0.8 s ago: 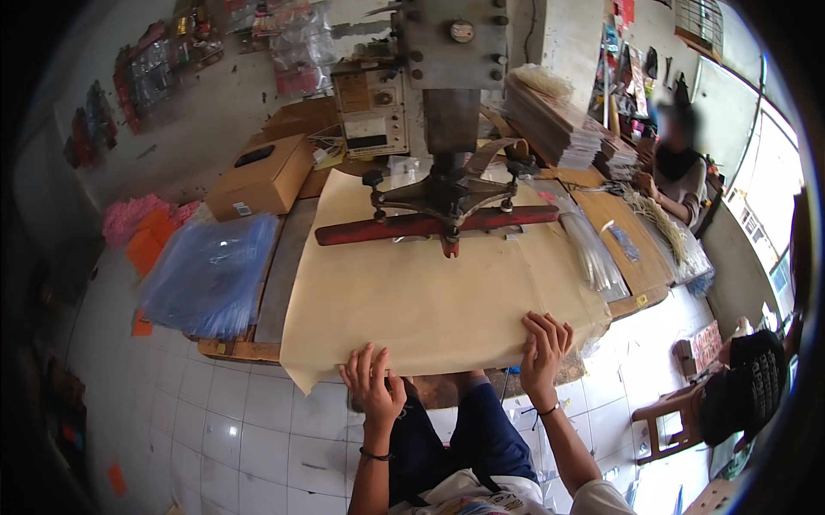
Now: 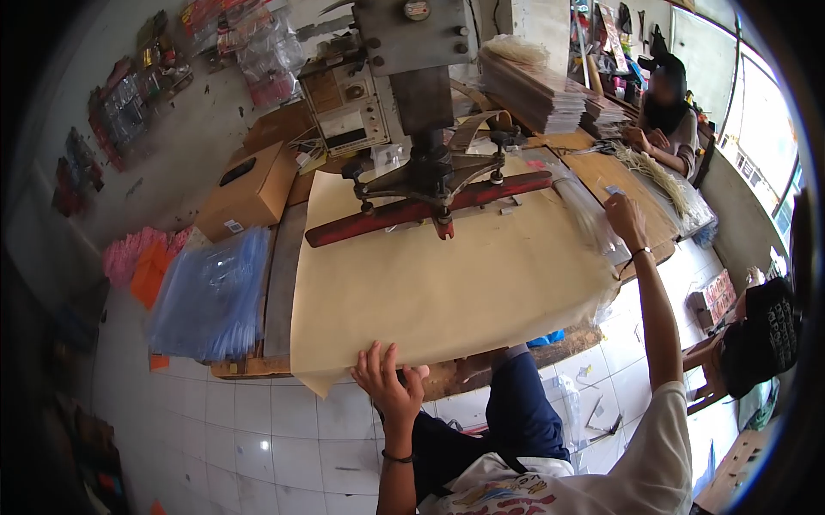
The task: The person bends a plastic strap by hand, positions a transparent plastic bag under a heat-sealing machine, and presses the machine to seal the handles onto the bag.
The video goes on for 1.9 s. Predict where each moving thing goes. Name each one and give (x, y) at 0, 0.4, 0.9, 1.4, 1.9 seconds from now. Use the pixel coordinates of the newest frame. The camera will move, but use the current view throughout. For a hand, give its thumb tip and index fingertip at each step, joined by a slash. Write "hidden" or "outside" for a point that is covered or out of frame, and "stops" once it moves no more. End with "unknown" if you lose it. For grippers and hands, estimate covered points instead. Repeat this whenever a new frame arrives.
small clear plastic piece: hidden hidden (479, 268) (484, 269) (488, 248)
left hand: (404, 369)/(392, 345) (412, 315)/(415, 303) (441, 291)/(434, 279) (419, 255)/(405, 228) (436, 280)/(441, 264)
right hand: (608, 202)/(610, 205) (564, 230)/(553, 230) (486, 263)/(484, 268) (490, 264)/(492, 264) (493, 247)/(489, 246)

